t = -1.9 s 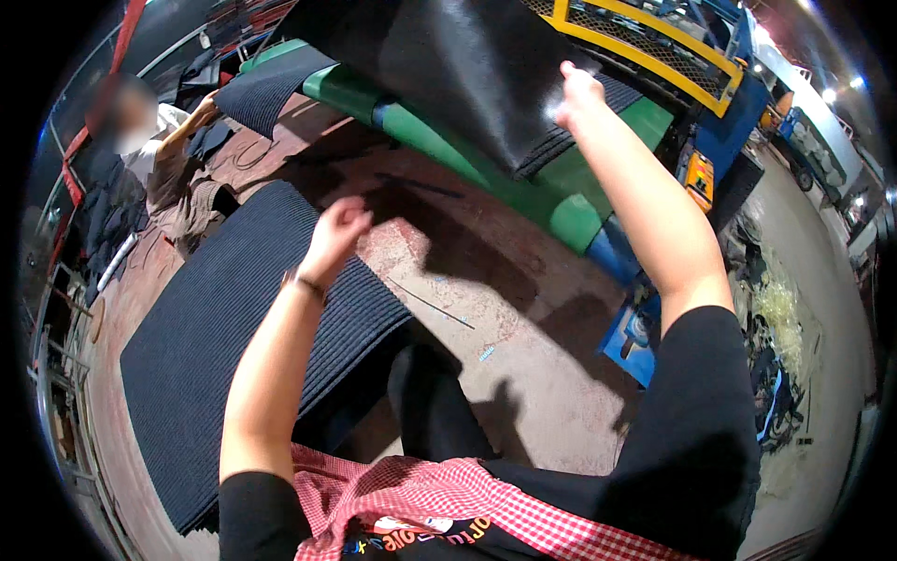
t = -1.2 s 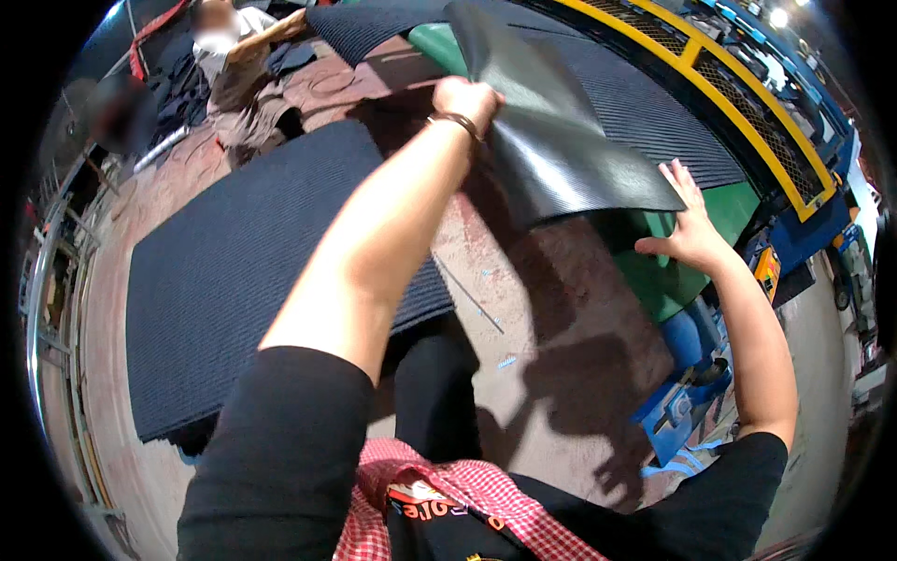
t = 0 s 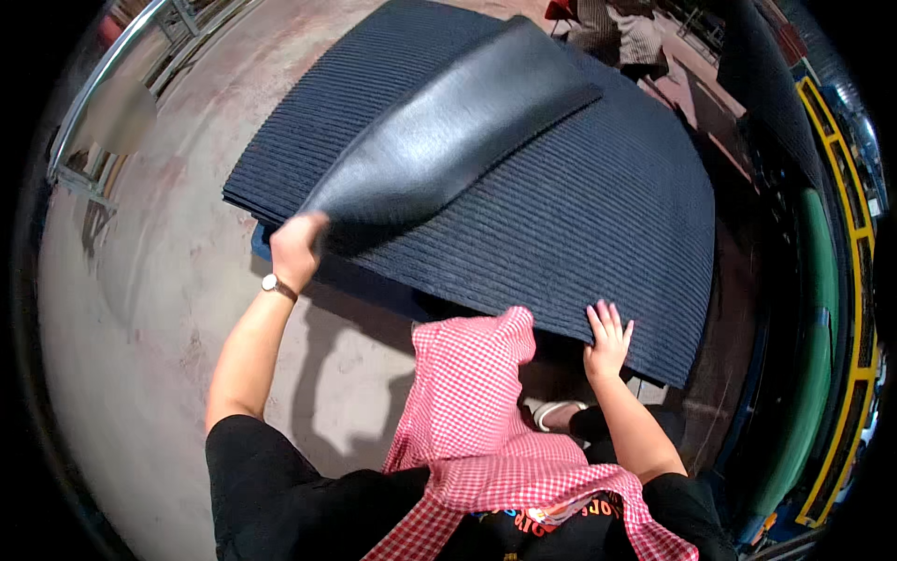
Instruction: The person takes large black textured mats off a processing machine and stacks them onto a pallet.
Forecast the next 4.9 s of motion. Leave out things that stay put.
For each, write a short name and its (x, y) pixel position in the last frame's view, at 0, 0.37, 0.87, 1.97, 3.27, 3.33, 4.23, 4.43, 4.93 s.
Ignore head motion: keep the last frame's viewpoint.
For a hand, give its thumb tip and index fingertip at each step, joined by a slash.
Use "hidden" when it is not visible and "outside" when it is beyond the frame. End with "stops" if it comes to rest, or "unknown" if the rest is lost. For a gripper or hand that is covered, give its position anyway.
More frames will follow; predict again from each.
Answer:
black ribbed mat: (512, 189) (458, 152) (448, 168) hidden hidden hidden hidden hidden hidden
black ribbed mat: (764, 84) (764, 84) (764, 84) (566, 185) (609, 227) stops
left hand: (314, 239)/(329, 225) (227, 136)/(228, 150) (252, 181)/(241, 186) (284, 171)/(272, 180) (514, 235)/(517, 213) (539, 265)/(543, 243) (509, 361)/(510, 344) stops
right hand: (586, 341)/(595, 303) (606, 318)/(604, 293) (577, 329)/(572, 296) (644, 327)/(635, 335) (693, 371)/(687, 372) (715, 388)/(711, 383) (798, 461)/(800, 458) (792, 451)/(805, 449) (776, 454)/(805, 439)

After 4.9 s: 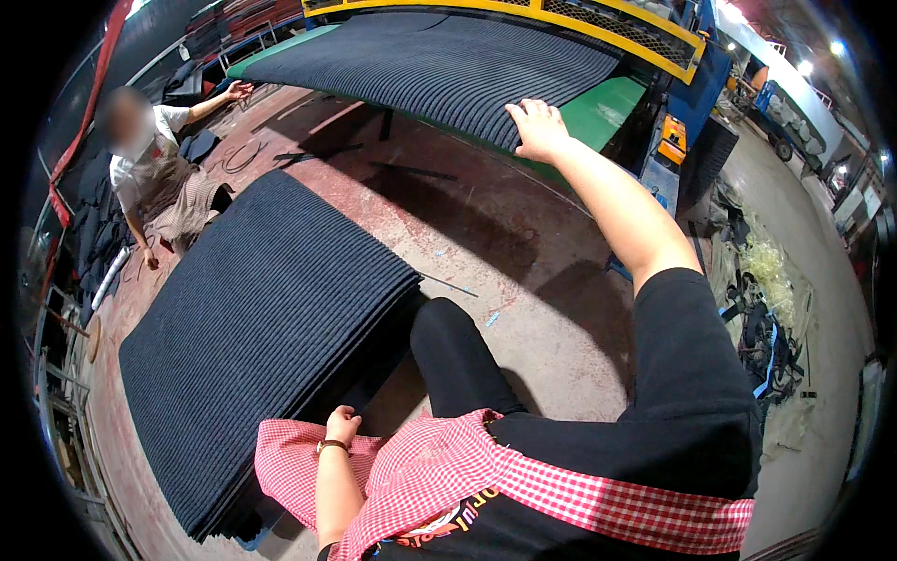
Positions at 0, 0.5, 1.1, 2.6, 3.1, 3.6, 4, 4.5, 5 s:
black ribbed mat: (484, 73) (459, 82) (452, 79) (276, 169) (189, 374) (180, 371) (182, 393) (220, 348) (234, 328)
left hand: (358, 419)/(351, 411) (359, 420)/(351, 412) (362, 324)/(356, 310) (135, 227)/(126, 212) unknown
right hand: (520, 148)/(510, 105) (490, 158)/(459, 146) (417, 141)/(416, 145) (465, 143)/(428, 118) (266, 416)/(240, 404) (279, 401)/(255, 378) (290, 370)/(274, 345) (358, 252)/(380, 234) (389, 232)/(408, 226)

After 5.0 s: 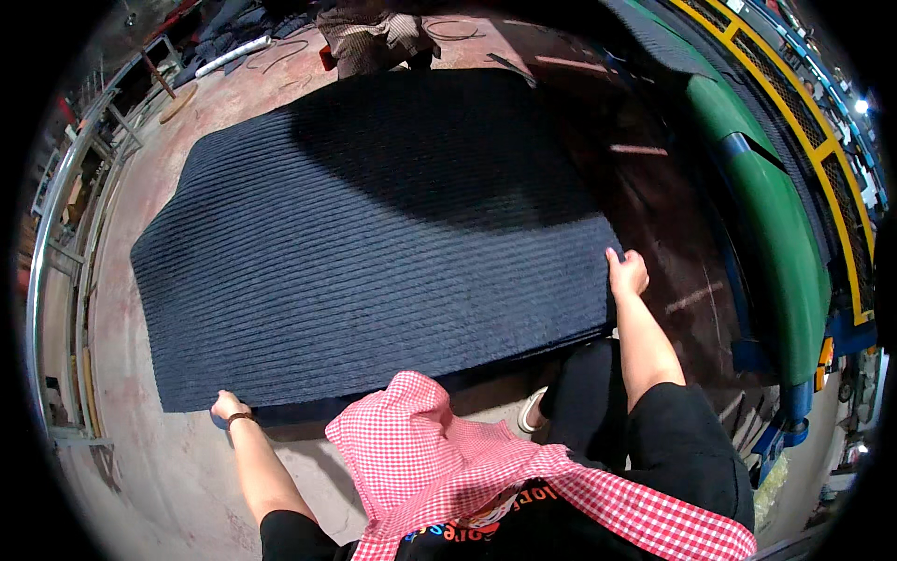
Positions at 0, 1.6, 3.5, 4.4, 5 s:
black ribbed mat: (645, 28) (368, 220) (451, 221) stops
black ribbed mat: hidden hidden hidden (808, 229) (775, 194)
left hand: (222, 386)/(223, 391) (246, 369)/(235, 384) unknown
right hand: (611, 253)/(627, 259) (599, 281)/(600, 276) unknown

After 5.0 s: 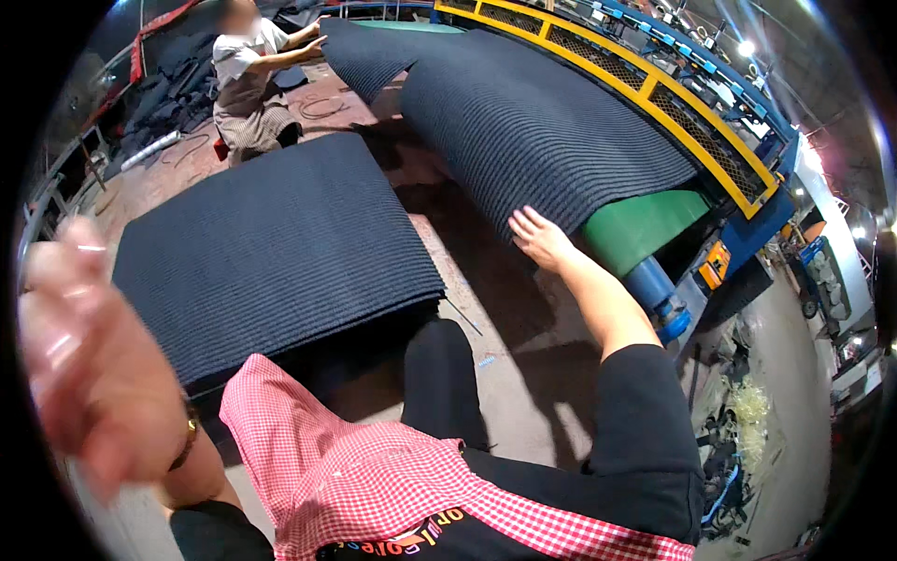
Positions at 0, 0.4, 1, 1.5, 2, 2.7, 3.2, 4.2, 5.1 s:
black ribbed mat: (533, 140) (556, 84) (598, 139) (565, 135) (423, 111) (219, 303) (216, 301) (236, 273) (238, 371)
left hand: (130, 444)/(111, 387) (362, 230)/(364, 215) (565, 91)/(520, 103) (566, 227)/(551, 191) (292, 89)/(296, 82) (108, 387)/(100, 402) (187, 351)/(198, 361) (150, 408)/(150, 426) (142, 400)/(138, 413)
right hand: (529, 250)/(518, 235) (606, 112)/(590, 112) (573, 163)/(564, 173) (481, 210)/(478, 204) (596, 197)/(598, 156) (272, 361)/(255, 349) (326, 354)/(297, 321) (396, 221)/(421, 216) (437, 236)/(454, 235)

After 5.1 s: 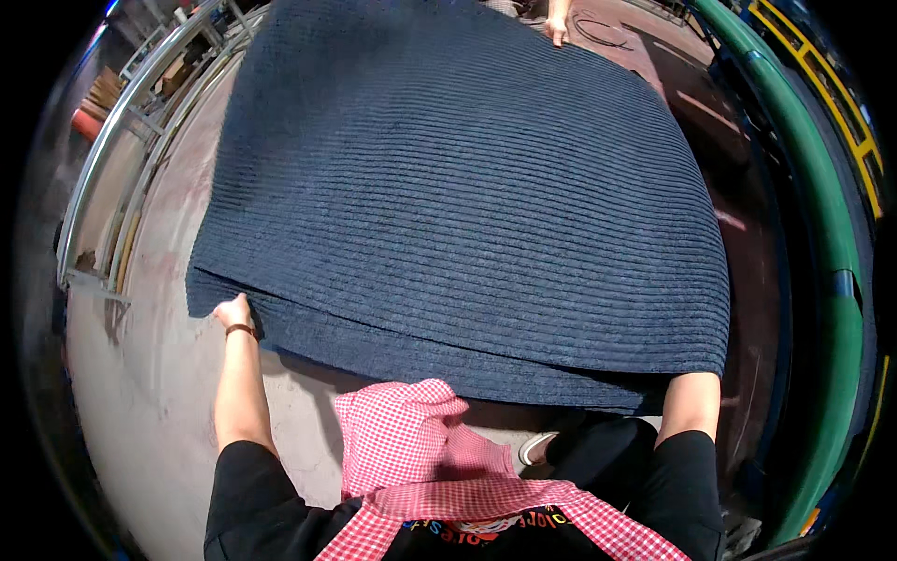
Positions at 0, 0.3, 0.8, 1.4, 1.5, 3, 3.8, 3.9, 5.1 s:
black ribbed mat: (399, 365) (460, 370) hidden hidden hidden hidden hidden hidden hidden
black ribbed mat: (455, 189) (455, 189) (481, 194) (529, 210) (531, 210) (760, 374) stops
left hand: (242, 295)/(231, 305) (217, 275)/(231, 284) (247, 272)/(246, 275) (243, 285)/(241, 289) (245, 286)/(242, 289) (516, 346)/(518, 324) (794, 428)/(795, 408) (809, 431)/(808, 413) (753, 100)/(734, 78)
right hand: (698, 313)/(708, 319) (699, 321)/(707, 325) (713, 329)/(718, 332) (710, 369)/(713, 370) (713, 372)/(713, 375) unknown

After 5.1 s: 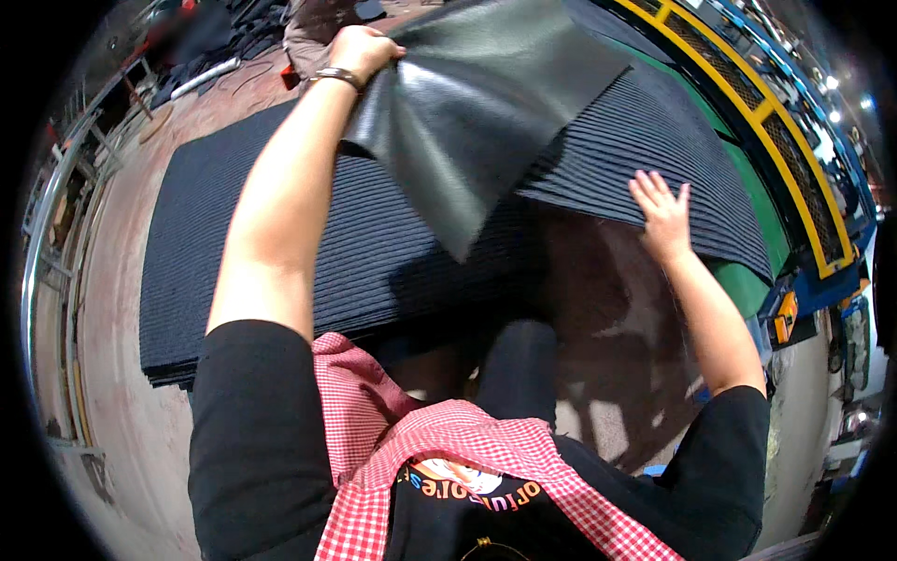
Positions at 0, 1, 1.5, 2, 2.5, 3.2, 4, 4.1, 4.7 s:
black ribbed mat: (561, 126) (261, 247) (255, 241) (277, 235) hidden hidden hidden hidden hidden
black ribbed mat: outside outside outside outside (329, 213) (295, 214) (341, 217) stops
left hand: (403, 54)/(389, 50) (147, 292)/(154, 301) (150, 351)/(158, 362) (167, 348)/(152, 364) (218, 335)/(224, 340) (260, 317)/(258, 320) (296, 306)/(288, 297) (301, 306)/(294, 297) (303, 306)/(297, 294)
right hand: (648, 218)/(636, 182) (437, 289)/(415, 257) (449, 290)/(423, 258) (434, 292)/(422, 259) (446, 278)/(458, 278) (488, 264)/(485, 272) (553, 304)/(553, 307) (553, 305)/(554, 307) (545, 303)/(550, 302)

